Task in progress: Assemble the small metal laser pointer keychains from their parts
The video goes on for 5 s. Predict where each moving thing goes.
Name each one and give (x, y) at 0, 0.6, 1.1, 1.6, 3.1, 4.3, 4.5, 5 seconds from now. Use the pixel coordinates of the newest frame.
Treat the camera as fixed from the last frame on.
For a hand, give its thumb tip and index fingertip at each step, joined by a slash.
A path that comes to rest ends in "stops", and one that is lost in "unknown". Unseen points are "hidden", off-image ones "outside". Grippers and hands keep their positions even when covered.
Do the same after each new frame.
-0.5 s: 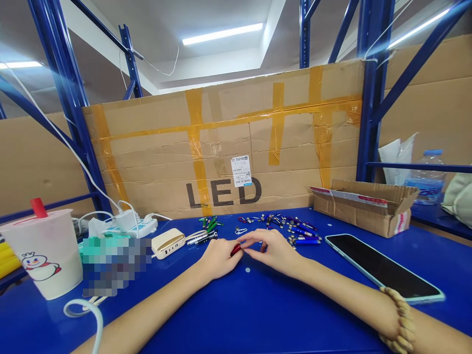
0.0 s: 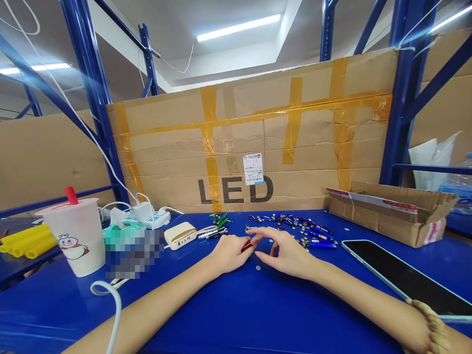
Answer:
red metal laser pointer body: (246, 247) (247, 248) (247, 252) (251, 259) (249, 254) (247, 250) stops
left hand: (254, 245)/(248, 253) (257, 246)/(245, 255) (259, 250)/(248, 257) (263, 260)/(252, 263) (258, 251)/(246, 259) (251, 249)/(249, 253) (251, 249)/(248, 253) (251, 249)/(246, 257)
right hand: (259, 253)/(246, 232) (287, 225)/(283, 226) (286, 234)/(281, 233) (284, 235)/(281, 233) (263, 233)/(256, 231) (258, 247)/(250, 243) stops

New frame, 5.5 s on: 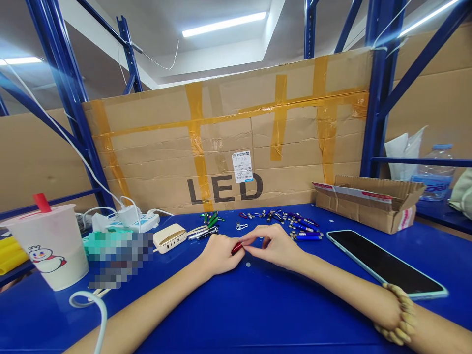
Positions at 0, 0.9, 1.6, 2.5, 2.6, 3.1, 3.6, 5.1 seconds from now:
left hand: (240, 248)/(242, 249) (241, 246)/(236, 255) stops
right hand: (248, 247)/(238, 243) (249, 245)/(238, 241) (249, 242)/(239, 241) (249, 242)/(239, 241) (249, 242)/(239, 242) (249, 244)/(240, 245) (249, 245)/(241, 245) (263, 232)/(258, 219)

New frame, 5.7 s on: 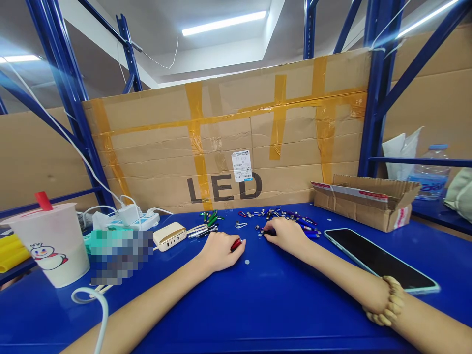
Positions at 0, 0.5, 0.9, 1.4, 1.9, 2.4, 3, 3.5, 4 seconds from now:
right hand: (268, 234)/(265, 232) (258, 237)/(252, 232) (258, 238)/(252, 239) (255, 236)/(251, 238) (255, 238)/(251, 241) (255, 240)/(251, 242) (255, 239)/(251, 241) (252, 238)/(250, 238) (245, 238)/(243, 238)

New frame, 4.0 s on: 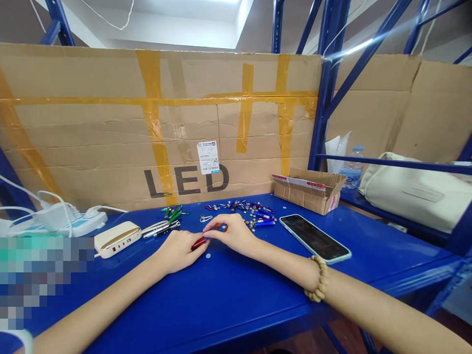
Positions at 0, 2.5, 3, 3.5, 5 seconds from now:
left hand: (207, 240)/(204, 246) (207, 241)/(206, 242) (205, 234)/(206, 233) (207, 237)/(205, 236) (201, 239)/(202, 242)

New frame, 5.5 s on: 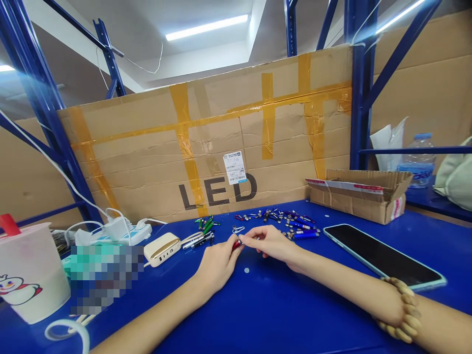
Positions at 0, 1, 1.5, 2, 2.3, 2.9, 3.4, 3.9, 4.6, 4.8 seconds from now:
left hand: (241, 245)/(238, 249) (243, 245)/(241, 243) (240, 242)/(242, 243) (239, 238)/(241, 243) (240, 239)/(242, 242) (242, 241)/(241, 241) (243, 243)/(245, 240) (241, 240)/(241, 244) (242, 244)/(244, 244) (242, 246)/(244, 248)
right hand: (239, 237)/(240, 244) (238, 238)/(244, 245) (243, 247)/(245, 248) (241, 247)/(243, 246) (242, 236)/(246, 248) (242, 235)/(246, 240) (245, 229)/(253, 244) (243, 233)/(252, 246) (244, 237)/(246, 245) (245, 238)/(250, 248)

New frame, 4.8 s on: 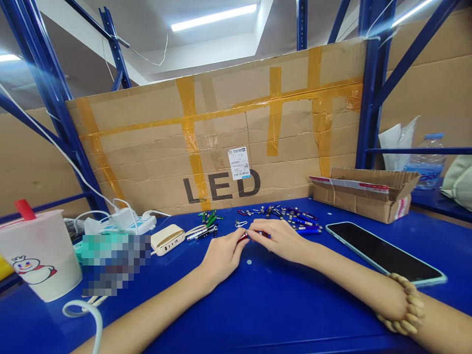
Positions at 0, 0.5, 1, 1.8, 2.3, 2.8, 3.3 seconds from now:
left hand: (246, 239)/(247, 241) (243, 235)/(248, 230) (244, 236)/(250, 232) (247, 240)/(247, 242) (246, 240)/(246, 240) (244, 234)/(241, 236) (243, 240)/(238, 247)
right hand: (249, 230)/(253, 241) (246, 229)/(255, 242) (249, 231)/(248, 231) (250, 237)/(252, 240) (247, 236)/(254, 244) (253, 215)/(254, 229) (265, 221)/(263, 219)

